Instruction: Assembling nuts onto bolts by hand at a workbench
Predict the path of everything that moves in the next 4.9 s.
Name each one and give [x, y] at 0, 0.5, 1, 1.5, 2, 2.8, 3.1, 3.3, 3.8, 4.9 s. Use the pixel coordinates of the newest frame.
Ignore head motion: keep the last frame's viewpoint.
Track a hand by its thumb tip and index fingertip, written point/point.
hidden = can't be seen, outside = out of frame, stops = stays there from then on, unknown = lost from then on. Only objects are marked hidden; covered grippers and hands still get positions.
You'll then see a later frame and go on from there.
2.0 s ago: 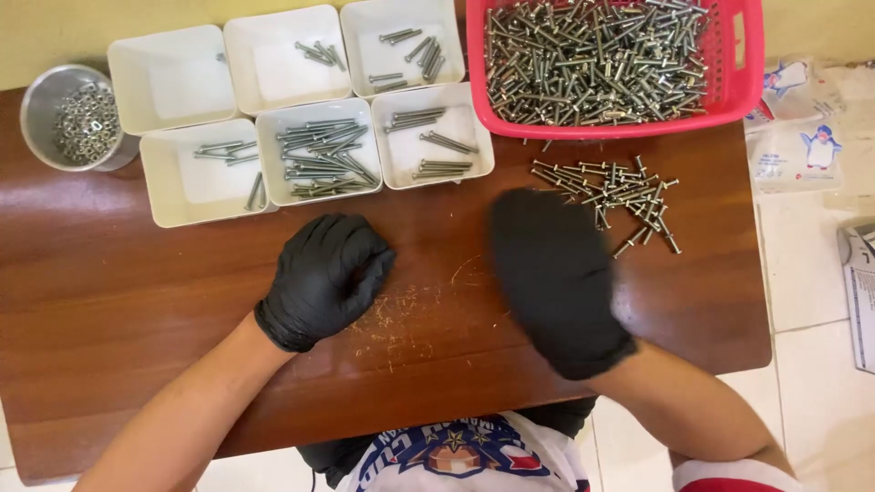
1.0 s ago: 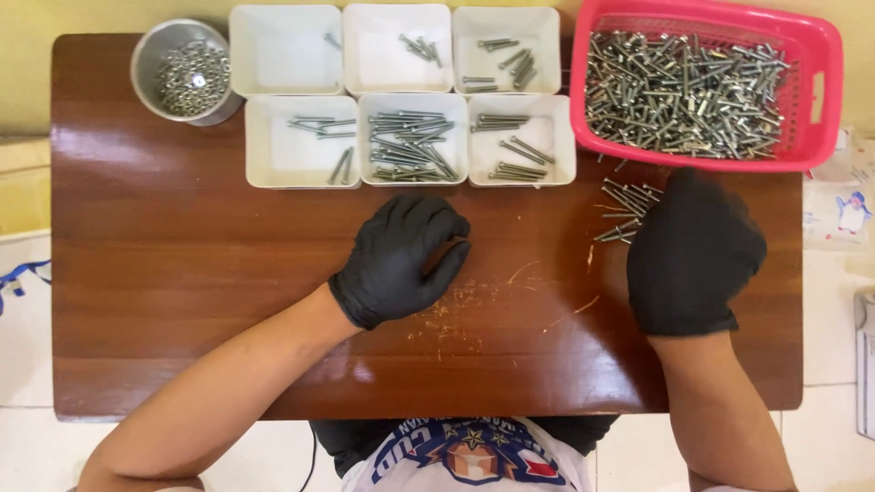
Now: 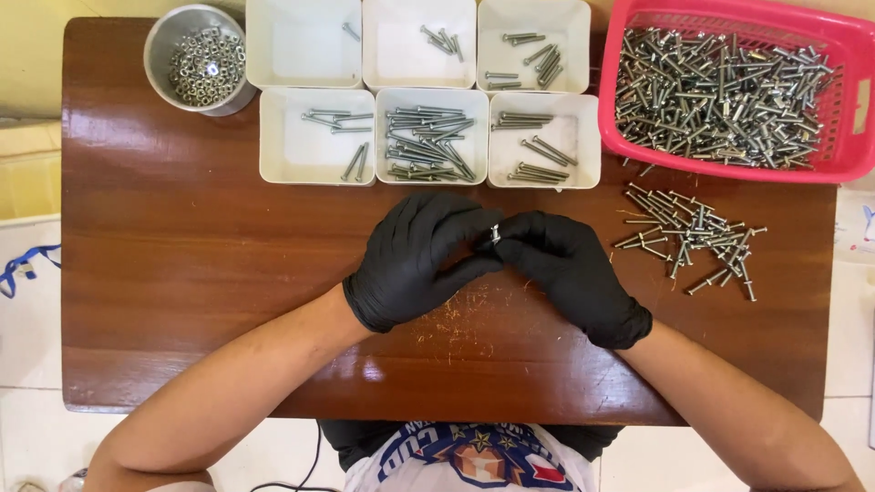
left hand: [497, 252]/[494, 216] [482, 241]/[484, 228] [483, 240]/[483, 236] [481, 238]/[478, 240] [484, 238]/[479, 237] [486, 243]/[485, 227] [486, 243]/[482, 232] [483, 240]/[479, 231] [490, 231]/[484, 213] [495, 250]/[494, 219]
right hand: [499, 241]/[494, 238] [505, 231]/[500, 235] [495, 240]/[496, 251] [499, 248]/[501, 239] [508, 242]/[508, 254] [506, 239]/[504, 251] [513, 232]/[509, 262] [510, 243]/[508, 249] [507, 240]/[503, 249] [505, 244]/[504, 242]

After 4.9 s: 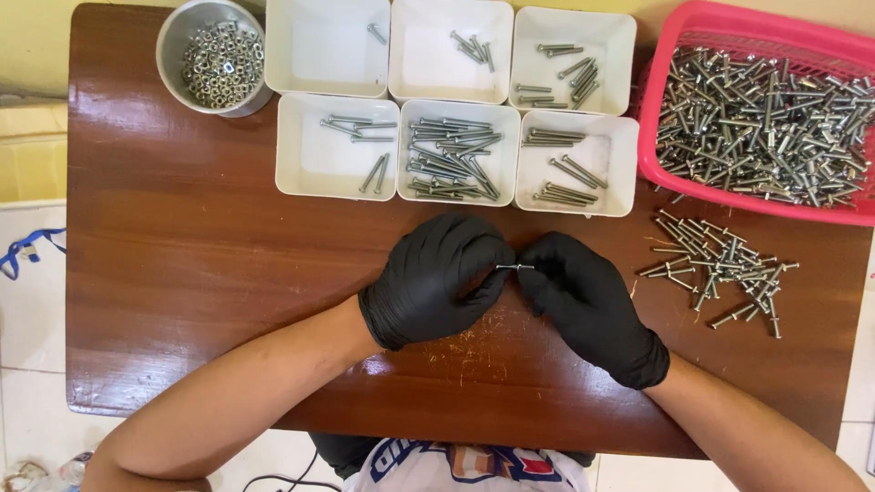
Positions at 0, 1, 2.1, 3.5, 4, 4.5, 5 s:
left hand: [514, 273]/[516, 243] [514, 283]/[516, 247] [513, 266]/[507, 241] [508, 260]/[512, 245] stops
right hand: [526, 270]/[524, 267] [523, 274]/[523, 265] [530, 269]/[523, 264] [521, 274]/[526, 238] [530, 265]/[521, 250] stops

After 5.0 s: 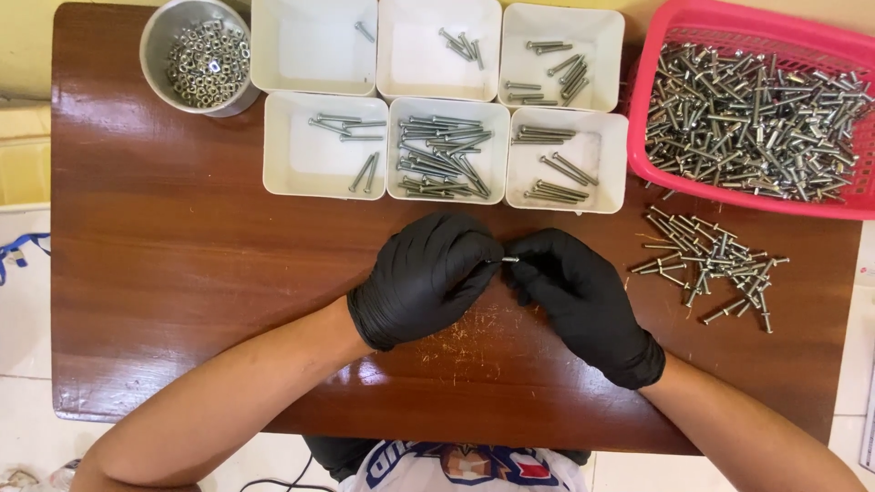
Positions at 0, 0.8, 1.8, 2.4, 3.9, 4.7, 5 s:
left hand: [494, 257]/[498, 245] [506, 266]/[481, 275] [508, 263]/[510, 258] [511, 262]/[505, 261] [508, 263]/[505, 250] [500, 273]/[493, 277] [496, 263]/[488, 274]
right hand: [520, 262]/[510, 253] [510, 283]/[510, 271] [514, 277]/[520, 258] [508, 285]/[521, 265] [535, 245]/[533, 229] [348, 6]/outside [377, 16]/[362, 24]

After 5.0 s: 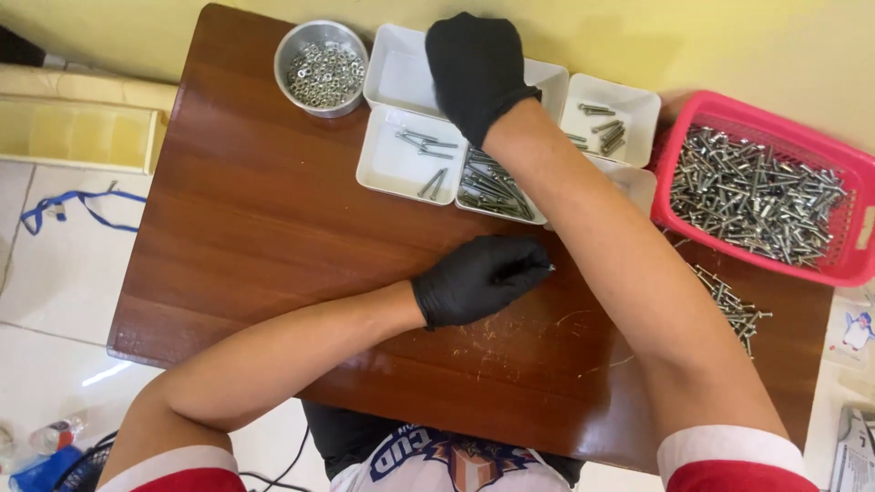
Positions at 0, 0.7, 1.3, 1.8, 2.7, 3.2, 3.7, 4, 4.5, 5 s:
very short steel bolt: hidden [558, 265] [550, 266] [558, 225] [444, 67] stops
short steel bolt: hidden hidden hidden hidden hidden hidden [553, 263] [546, 269] [551, 262] [535, 108]
left hand: [544, 271]/[532, 281] [542, 264]/[543, 261] [543, 262]/[543, 262] [537, 268]/[539, 267] [538, 271]/[538, 276] [546, 268]/[540, 277] [535, 263]/[538, 261] [535, 263]/[537, 259] [537, 264]/[539, 263] [541, 270]/[538, 274]
right hand: [464, 65]/[450, 69] [562, 263]/[556, 260] [557, 260]/[549, 264] [568, 232]/[570, 224] [532, 90]/[540, 94] [537, 91]/[536, 93] [560, 262]/[557, 261] [554, 269]/[553, 266] [558, 263]/[557, 260] [550, 108]/[570, 122]

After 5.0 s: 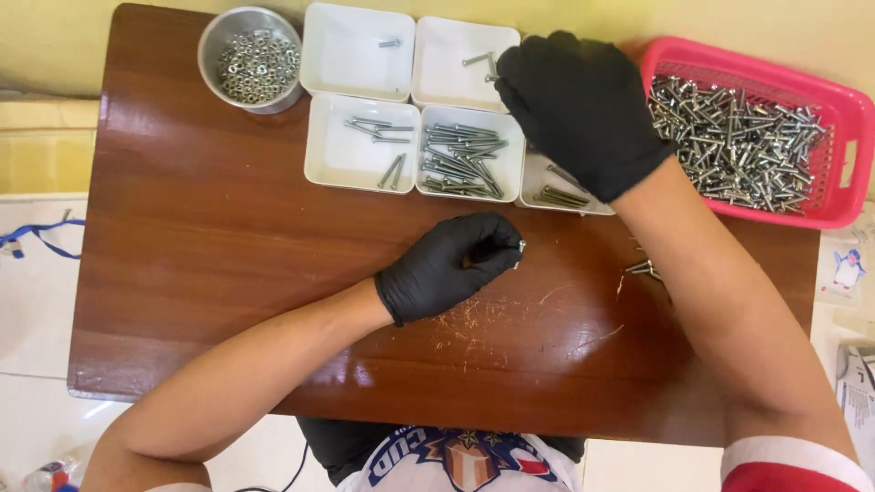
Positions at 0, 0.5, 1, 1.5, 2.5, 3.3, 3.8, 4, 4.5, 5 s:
medium steel bolt: [520, 254] [520, 253] [518, 251] [517, 248] [523, 252] [524, 271] [523, 272] [540, 236] hidden hidden
medium steel bolt: hidden hidden [551, 77] [530, 247] [527, 253] [531, 265] [529, 263] [550, 236] hidden hidden
left hand: [515, 253]/[513, 257] [513, 256]/[513, 259] [515, 249]/[511, 261] [516, 247]/[515, 245] [518, 250]/[517, 248] [536, 275]/[538, 229] [530, 289]/[543, 240] [519, 281]/[527, 229] [504, 237]/[510, 253] [429, 315]/[516, 262]
right hand: [506, 76]/[530, 89] [556, 68]/[565, 76] [556, 80]/[566, 85] [533, 242]/[532, 238] [527, 251]/[528, 245] [532, 262]/[526, 264] [528, 261]/[523, 264] [544, 244]/[544, 232] [556, 88]/[551, 75] [518, 311]/[522, 297]

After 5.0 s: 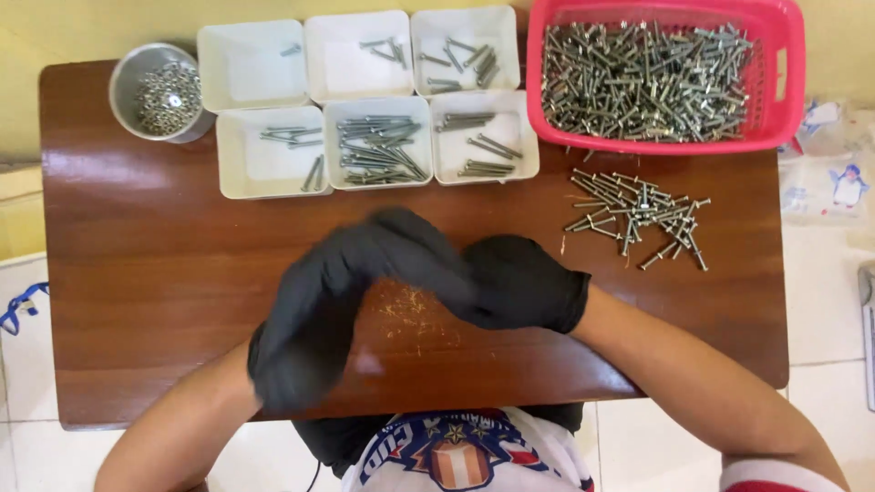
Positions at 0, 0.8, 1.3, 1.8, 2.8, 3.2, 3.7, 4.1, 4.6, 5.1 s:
steel bolt with nut: hidden hidden hidden hidden hidden hidden hidden [465, 235] [432, 225] [437, 229]
left hand: [276, 307]/[405, 244] [326, 202]/[382, 193] [394, 197]/[472, 192] [487, 366]/[577, 311] [459, 308]/[432, 287] [460, 303]/[433, 286] [455, 289]/[432, 276] [460, 277]/[456, 222] [449, 258]/[429, 193] [426, 238]/[422, 194]
right hand: [445, 291]/[448, 277] [473, 281]/[464, 264] [471, 279]/[462, 264] [457, 279]/[453, 259] [481, 260]/[498, 256] [552, 213]/[562, 220] [645, 171]/[640, 208] [470, 259]/[464, 235] [437, 234]/[434, 239] [450, 247]/[449, 244]

